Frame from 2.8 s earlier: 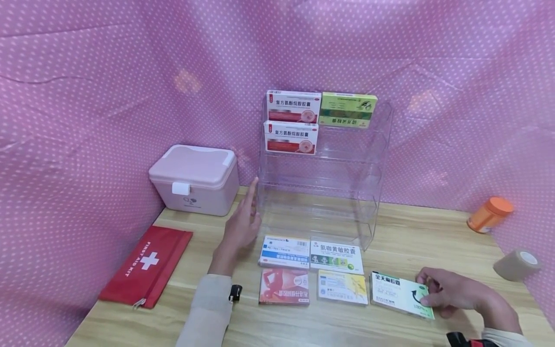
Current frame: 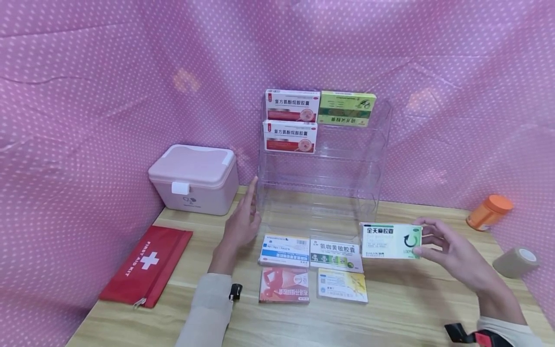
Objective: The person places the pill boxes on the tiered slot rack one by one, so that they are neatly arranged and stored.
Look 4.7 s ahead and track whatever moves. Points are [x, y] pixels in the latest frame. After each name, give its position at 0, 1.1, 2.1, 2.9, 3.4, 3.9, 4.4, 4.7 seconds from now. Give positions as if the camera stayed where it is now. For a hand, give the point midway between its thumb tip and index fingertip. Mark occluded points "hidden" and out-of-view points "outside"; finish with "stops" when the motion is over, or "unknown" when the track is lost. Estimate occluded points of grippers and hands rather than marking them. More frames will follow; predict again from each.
white and green pill box with ring logo: [392, 241] [350, 124] [342, 141] stops
right hand: [406, 236] [368, 119] [359, 134] [362, 134] [376, 158] [370, 227] [358, 255] [357, 257]

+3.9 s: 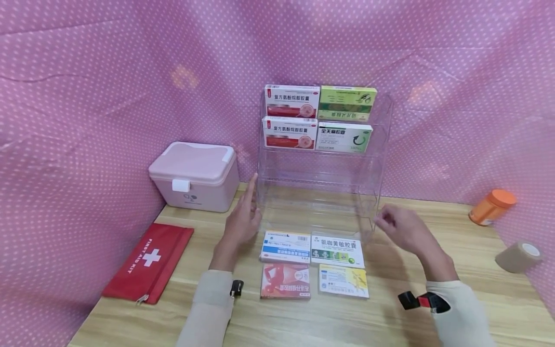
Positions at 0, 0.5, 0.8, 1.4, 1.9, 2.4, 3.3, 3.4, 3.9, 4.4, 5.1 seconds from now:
white pill box with green picture strip: [337, 252] [337, 252] [338, 251] [342, 253] [350, 256] [350, 256] [351, 256] [351, 256] [354, 255] [354, 252] [350, 244]
right hand: [371, 223] [359, 251] [358, 253] [360, 256] [364, 255] [365, 256] [367, 256] [367, 255] [370, 247] [369, 245] [367, 237]

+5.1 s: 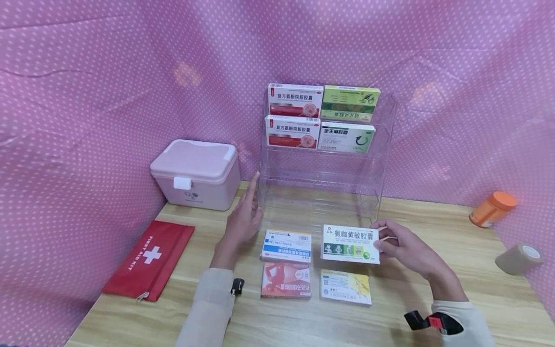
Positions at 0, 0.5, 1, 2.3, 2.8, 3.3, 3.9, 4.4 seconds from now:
white pill box with green picture strip: [351, 244] [350, 230] [350, 208] [325, 162] [299, 163] [290, 161] stops
right hand: [369, 237] [370, 225] [372, 207] [345, 156] [317, 157] [308, 156] [311, 157] [331, 178]

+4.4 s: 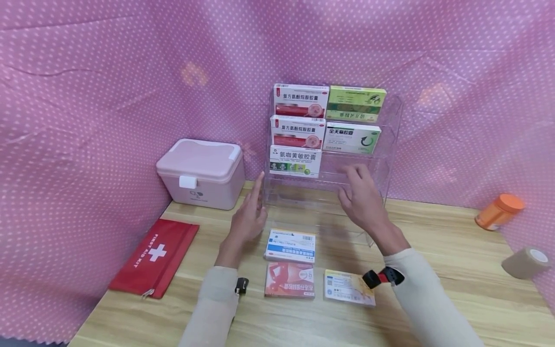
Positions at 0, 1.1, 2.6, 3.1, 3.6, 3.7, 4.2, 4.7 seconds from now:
right hand: [336, 179] [379, 261] [359, 282] stops

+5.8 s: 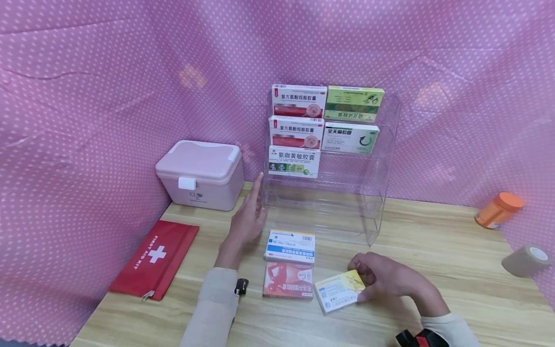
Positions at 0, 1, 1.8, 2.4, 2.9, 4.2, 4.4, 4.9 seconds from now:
white and yellow pill box: [341, 290] [343, 284] [356, 190] [350, 160] [342, 169] stops
right hand: [349, 284] [353, 273] [373, 189] [367, 156] [357, 163] [342, 192] [328, 216] [309, 249]

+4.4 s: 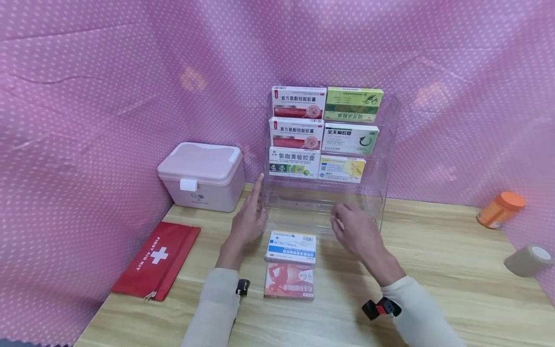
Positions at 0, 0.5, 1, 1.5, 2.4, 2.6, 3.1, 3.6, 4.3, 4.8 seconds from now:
white and blue pill box: [291, 248] [291, 247] [296, 250] [308, 255] [310, 257] [310, 256] [310, 257] [309, 258] [312, 256] [318, 226]
right hand: [329, 217] [310, 249] [315, 254] [324, 254] [324, 254] [324, 255] [323, 255] [322, 254] [325, 246] [334, 219]

